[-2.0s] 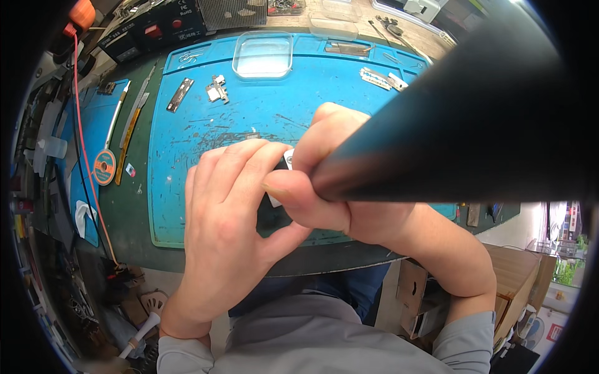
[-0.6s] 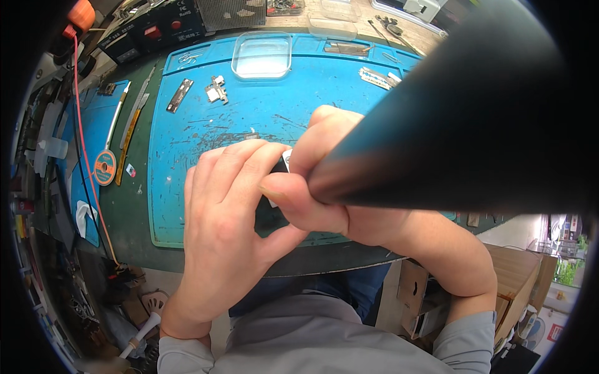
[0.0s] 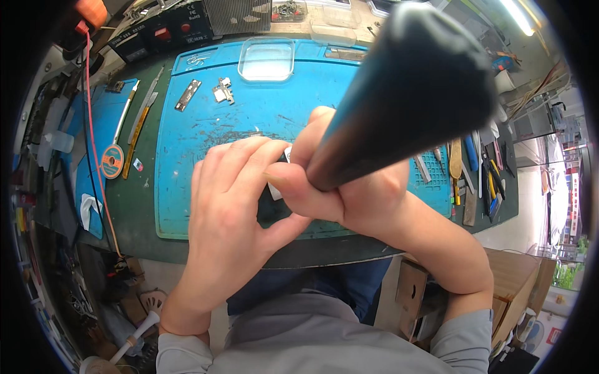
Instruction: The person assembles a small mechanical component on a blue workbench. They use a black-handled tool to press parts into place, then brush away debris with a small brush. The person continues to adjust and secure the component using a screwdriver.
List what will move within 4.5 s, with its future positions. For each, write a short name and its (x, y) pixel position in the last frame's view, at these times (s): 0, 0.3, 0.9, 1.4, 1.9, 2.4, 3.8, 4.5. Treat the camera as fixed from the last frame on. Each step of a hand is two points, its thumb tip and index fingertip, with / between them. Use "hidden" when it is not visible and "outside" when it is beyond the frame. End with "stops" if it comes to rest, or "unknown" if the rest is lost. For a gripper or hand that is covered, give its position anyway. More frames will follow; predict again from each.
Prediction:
black pen-shaped rotary tool: (370, 131) (347, 134) (365, 136) (369, 127) (375, 122) (371, 93) (364, 95) (362, 96)
silver metal vise: (286, 157) (286, 157) (285, 182) (279, 187) (280, 185) (314, 184) hidden (309, 190)
right hand: (265, 165)/(307, 169) (261, 181)/(297, 157) (269, 181)/(295, 157) (265, 164)/(302, 160) (267, 158)/(300, 157) (265, 135)/(303, 131) (261, 144)/(296, 143) (261, 146)/(293, 141)

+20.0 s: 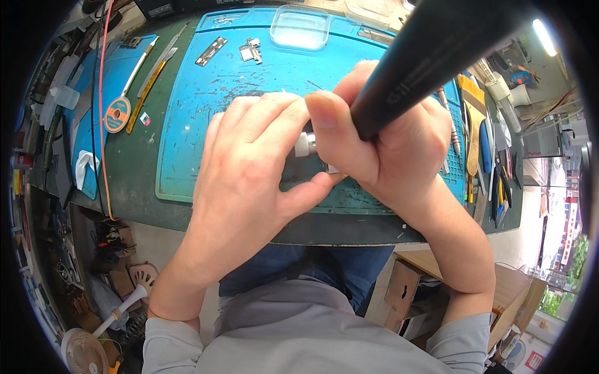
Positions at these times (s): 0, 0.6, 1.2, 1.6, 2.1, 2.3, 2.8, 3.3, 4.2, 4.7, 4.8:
black pen-shaped rotary tool: (410, 75) (412, 77) (409, 75) (406, 73) (403, 73) (403, 70) (508, 61) (360, 252) (81, 239) (60, 260) (58, 265)
silver metal vise: (332, 167) (331, 168) (332, 168) (332, 167) (332, 168) (334, 166) (361, 138) (374, 138) stops
wooden brush with yellow bristles: (475, 115) (475, 115) (475, 115) (475, 115) (475, 115) (475, 115) (475, 115) (475, 115) (413, 104) (359, 356) (340, 232)
left hand: (312, 174)/(310, 129) (311, 173)/(308, 131) (310, 173)/(310, 128) (312, 173)/(310, 128) (313, 174)/(309, 128) (314, 173)/(310, 127) (315, 176)/(313, 111) (370, 325)/(382, 219) (63, 243)/(70, 229) (43, 264)/(43, 247) (42, 267)/(42, 251)
right hand: (294, 101)/(329, 104) (298, 98)/(328, 106) (294, 100)/(328, 106) (292, 96)/(329, 104) (293, 97)/(326, 103) (294, 94)/(327, 100) (487, 27)/(451, 54) (340, 274)/(373, 247) (490, 154)/(486, 128) (462, 225)/(429, 224) (475, 184)/(443, 165)

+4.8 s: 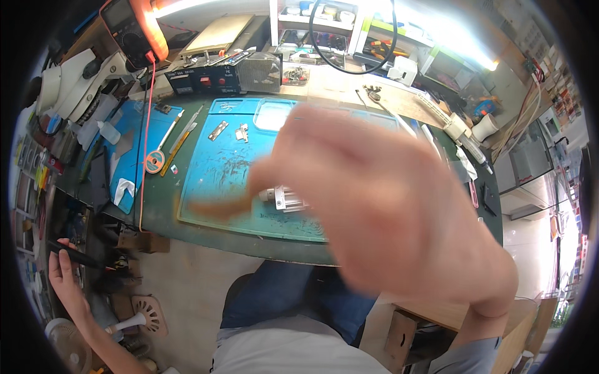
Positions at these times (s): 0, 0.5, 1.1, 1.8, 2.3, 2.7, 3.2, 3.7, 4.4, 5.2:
black pen-shaped rotary tool: (77, 256) (69, 245) (81, 228) (241, 190) (402, 122) (383, 126) (379, 148) (377, 139) (404, 135) (394, 132)
silver metal vise: (290, 198) (290, 198) (290, 198) (290, 198) (290, 198) (307, 192) (299, 193) (308, 192) (291, 197) (295, 198)
wooden brush with yellow bristles: (234, 206) (325, 219) (333, 235) (422, 173) (425, 175) (427, 176) stops
left hand: (61, 251)/(64, 240) (53, 234)/(58, 225) (61, 215)/(70, 209) (257, 226)/(244, 190) (275, 195)/(272, 144) (275, 231)/(276, 169) (276, 225)/(278, 170) (280, 225)/(283, 175) (255, 189)/(288, 173) (259, 205)/(284, 172)
right hand: (330, 200)/(290, 189) (377, 177)/(361, 179) (385, 213)/(362, 209) (425, 212)/(425, 193) (355, 123)/(353, 125) (357, 108)/(342, 118) (293, 166)/(307, 166) (319, 142)/(330, 156) (341, 128)/(352, 144) (319, 147)/(334, 147)

